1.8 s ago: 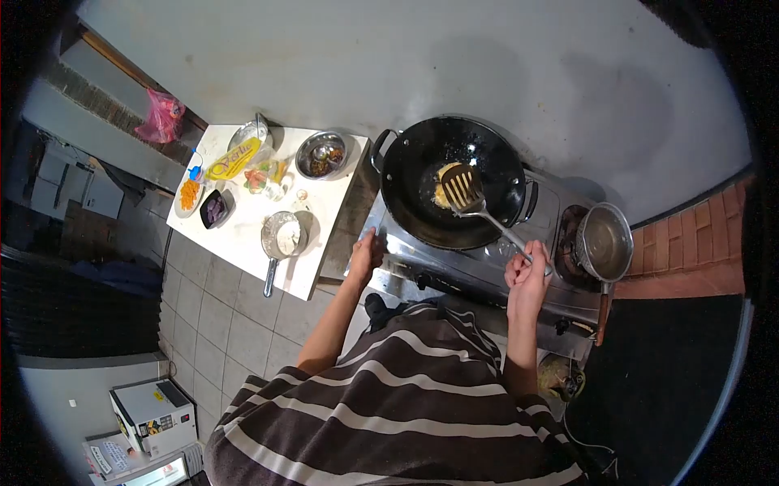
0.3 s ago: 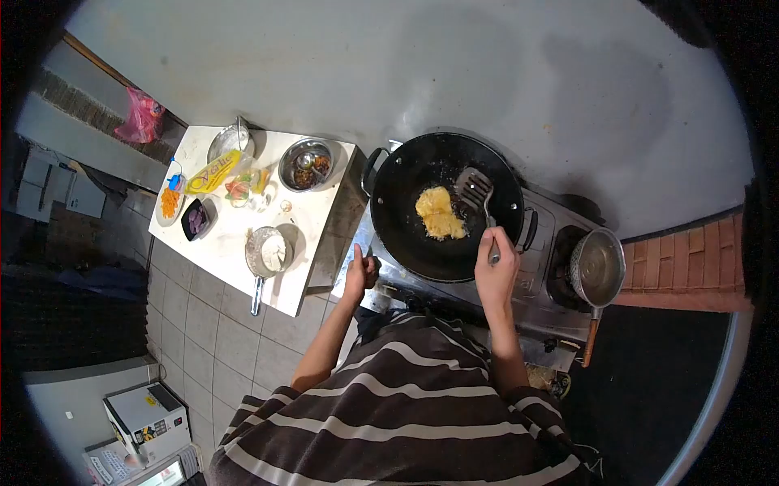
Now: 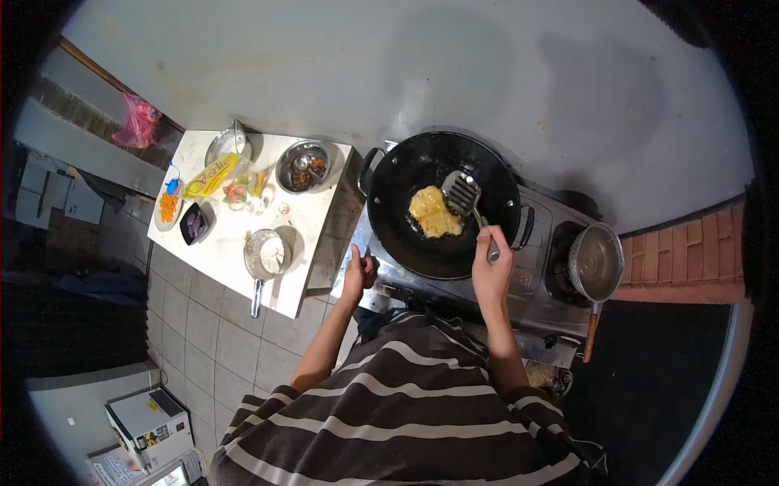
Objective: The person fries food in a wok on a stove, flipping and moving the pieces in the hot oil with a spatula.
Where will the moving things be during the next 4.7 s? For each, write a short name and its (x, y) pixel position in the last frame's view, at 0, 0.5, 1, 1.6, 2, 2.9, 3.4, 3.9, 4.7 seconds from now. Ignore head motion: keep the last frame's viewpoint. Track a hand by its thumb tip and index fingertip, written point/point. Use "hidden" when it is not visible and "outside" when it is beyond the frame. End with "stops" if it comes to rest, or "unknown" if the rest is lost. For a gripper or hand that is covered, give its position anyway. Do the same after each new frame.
right hand: (485, 231)/(484, 238) (482, 226)/(481, 232) (486, 222)/(483, 229) (487, 219)/(484, 227) (490, 213)/(486, 221) stops

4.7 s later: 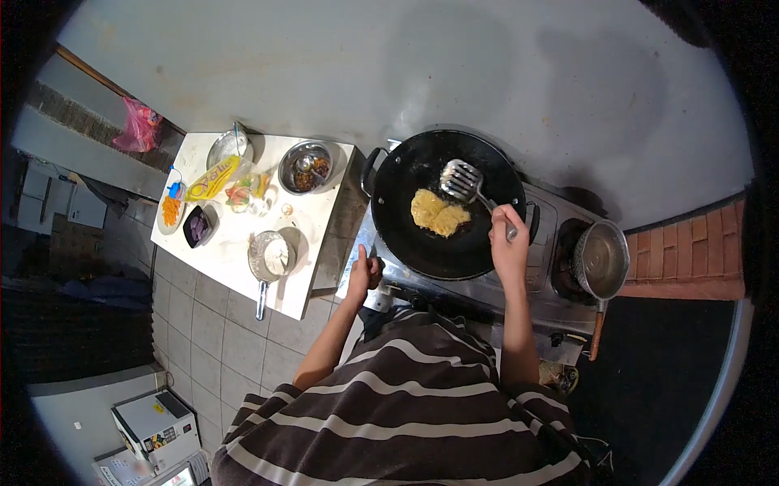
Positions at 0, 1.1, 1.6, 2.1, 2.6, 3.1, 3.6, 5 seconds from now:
slotted metal spatula: (471, 191) (467, 189) (463, 201) (452, 221) (454, 215) (487, 211) (474, 245) (454, 250)
right hand: (498, 211)/(494, 220) (500, 203)/(499, 215) (491, 172)/(498, 189) (460, 175)/(479, 199) (463, 176)/(478, 196) (523, 195)/(527, 209) (515, 263)/(511, 269) (484, 244)/(489, 245)

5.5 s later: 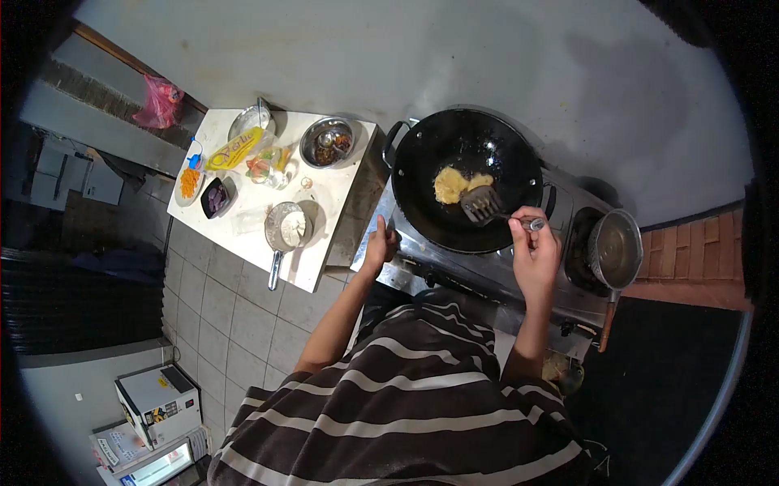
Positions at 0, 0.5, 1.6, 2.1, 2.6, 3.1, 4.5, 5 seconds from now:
slotted metal spatula: (491, 211) (502, 233) (491, 227) (490, 226) (504, 189) (480, 214) (490, 214) (501, 215)
right hand: (515, 220)/(518, 221) (520, 227)/(525, 229) (506, 220)/(513, 221) (505, 221)/(510, 222) (539, 197)/(540, 195) (527, 195)/(526, 204) (516, 209)/(524, 225) (526, 213)/(533, 227)

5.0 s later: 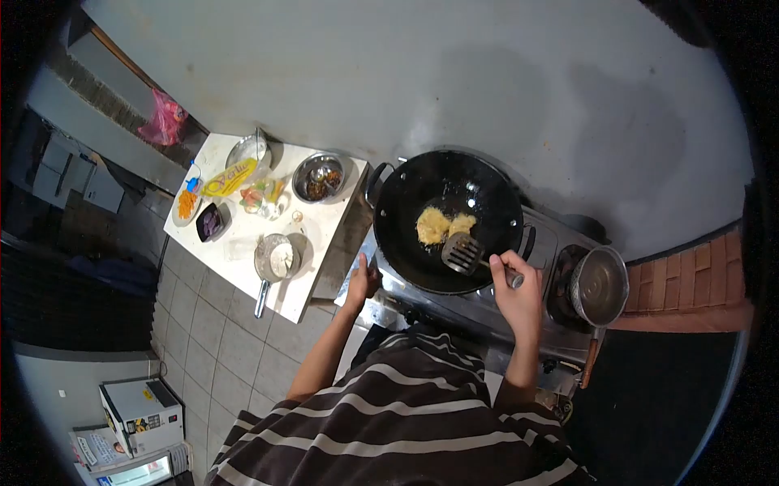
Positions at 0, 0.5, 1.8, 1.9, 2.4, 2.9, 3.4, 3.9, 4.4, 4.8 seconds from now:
slotted metal spatula: (472, 259) (473, 261) (471, 269) (471, 268) (469, 266) (470, 266) (468, 265) (461, 263) (472, 238) (455, 228)
smaller golden fritter: (461, 225) (461, 225) (461, 225) (461, 225) (461, 225) (461, 225) (461, 225) (461, 225) (447, 237) (450, 244)
right hand: (497, 257)/(504, 270) (495, 260)/(502, 272) (491, 273)/(498, 285) (491, 274)/(498, 285) (488, 275)/(495, 285) (489, 274)/(496, 284) (487, 275)/(495, 286) (479, 267)/(488, 279) (472, 193)/(495, 212) (446, 179)/(468, 191)

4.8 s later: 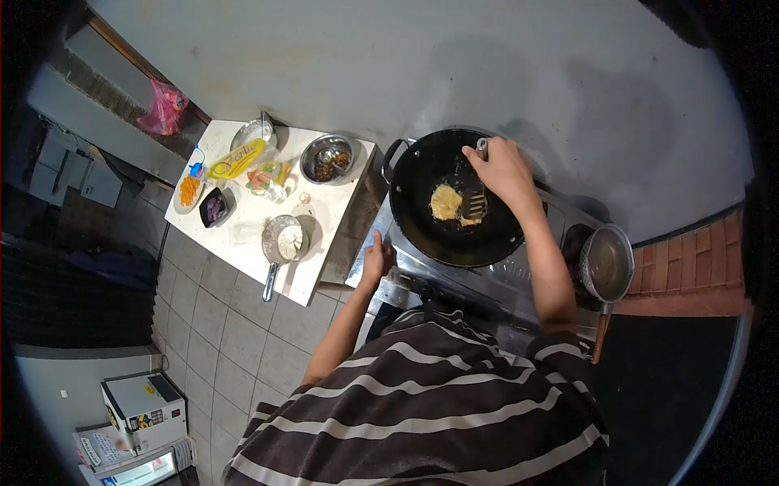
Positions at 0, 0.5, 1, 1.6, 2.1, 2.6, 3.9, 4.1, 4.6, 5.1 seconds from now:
slotted metal spatula: (476, 198) (467, 203) (468, 176) (476, 159) (467, 182) (463, 176) (456, 178) (469, 167) (476, 207) (464, 218)
right hand: (467, 151)/(487, 164) (450, 155)/(462, 162) (468, 148)/(482, 156) (498, 142)/(498, 143) (493, 150)/(494, 154) (494, 141)/(496, 152) (488, 156)/(488, 162) (493, 153)/(496, 152) (500, 162)/(509, 177) (472, 163)/(486, 178)

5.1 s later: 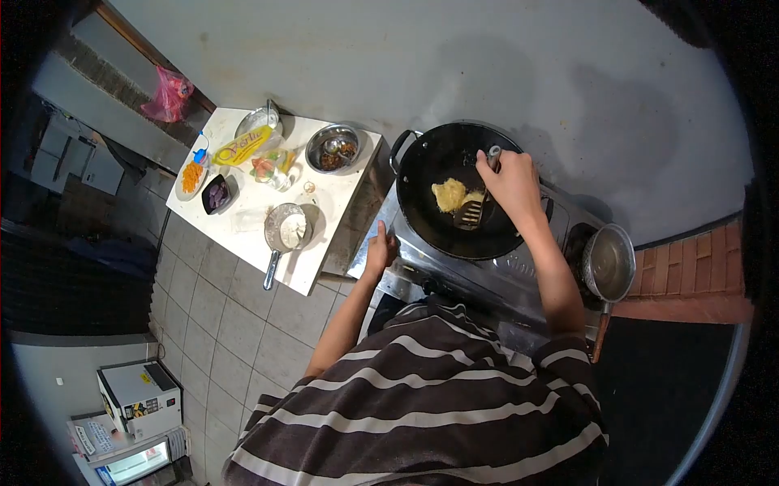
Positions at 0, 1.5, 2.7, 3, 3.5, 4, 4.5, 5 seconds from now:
slotted metal spatula: (472, 209) (509, 190) (506, 179) (482, 205) (486, 212) (481, 216) (480, 217) (471, 207)
smaller golden fritter: (471, 203) (479, 197) (479, 197) (483, 197) (488, 186) stops
right hand: (482, 154)/(495, 171) (524, 153)/(533, 165) (525, 161)/(531, 168) (507, 180)/(514, 187) (505, 182)/(513, 192) (499, 166)/(514, 179) (492, 183)/(512, 194) (500, 193)/(509, 206)

